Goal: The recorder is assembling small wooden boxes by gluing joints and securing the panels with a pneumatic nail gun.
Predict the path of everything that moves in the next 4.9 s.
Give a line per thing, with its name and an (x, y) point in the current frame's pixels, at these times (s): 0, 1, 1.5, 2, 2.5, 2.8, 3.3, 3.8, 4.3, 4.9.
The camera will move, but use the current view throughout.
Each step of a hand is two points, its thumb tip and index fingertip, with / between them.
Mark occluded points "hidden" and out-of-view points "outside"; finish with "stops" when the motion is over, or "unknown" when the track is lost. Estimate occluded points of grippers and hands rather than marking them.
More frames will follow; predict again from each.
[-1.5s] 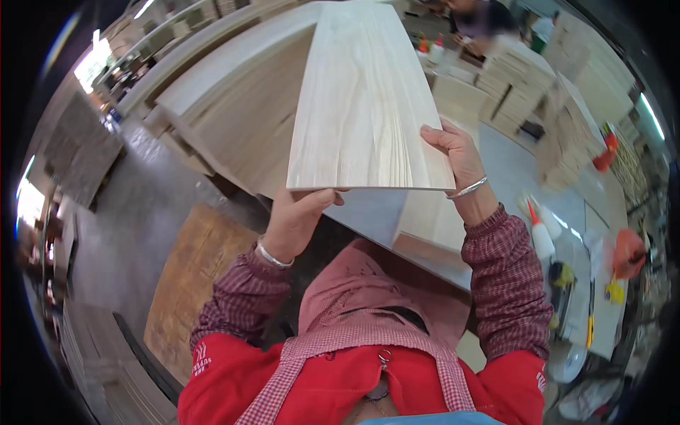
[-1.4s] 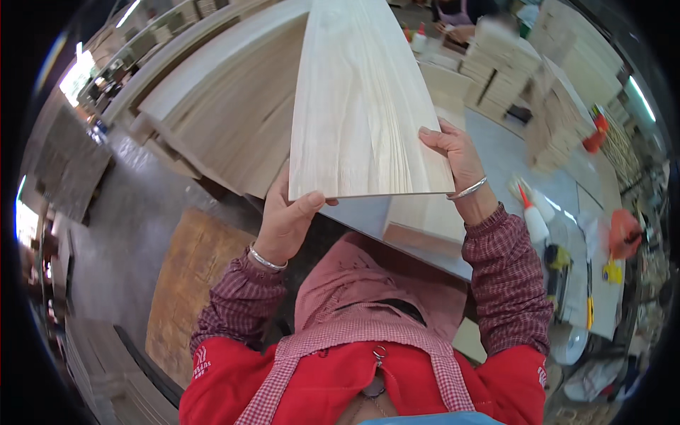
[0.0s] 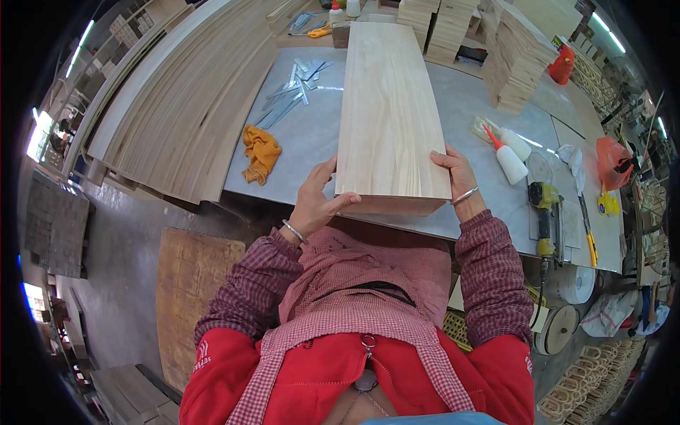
thin pale wooden panel: (389, 106) (389, 147) (391, 155) (390, 160) (392, 163) (392, 164) (391, 166) (394, 167) (396, 166) (398, 171)
left hand: (362, 201)/(340, 155) (356, 199)/(334, 158) (343, 198)/(335, 167) (342, 193)/(337, 174) (341, 192)/(335, 172) (340, 192)/(335, 174) (341, 193)/(336, 176) (383, 195)/(394, 182) (383, 196)/(395, 186) (376, 192)/(390, 183)
right hand: (433, 158)/(430, 144) (431, 154)/(428, 143) (454, 196)/(455, 180) (446, 200)/(447, 194) (448, 204)/(450, 196) (446, 204)/(449, 197) (444, 203)/(449, 194) (442, 202)/(439, 189) stops

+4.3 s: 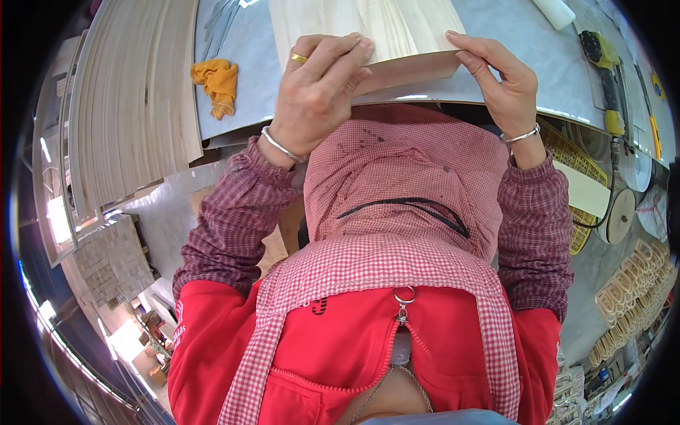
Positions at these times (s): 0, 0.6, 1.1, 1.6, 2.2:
thin pale wooden panel: (369, 19) (376, 24) (382, 23) (395, 30) (401, 24)
yellow pneumatic nail gun: (606, 76) (606, 76) (609, 73) (612, 76) (624, 142)
left hand: (367, 66)/(377, 47) (357, 64)/(368, 45) (368, 63)/(381, 45) (370, 61)/(389, 48) (376, 49)/(394, 34)
right hand: (462, 54)/(452, 36) (460, 51)/(449, 37) (592, 73)/(602, 55) (611, 84)/(621, 83) (621, 155)/(621, 162)

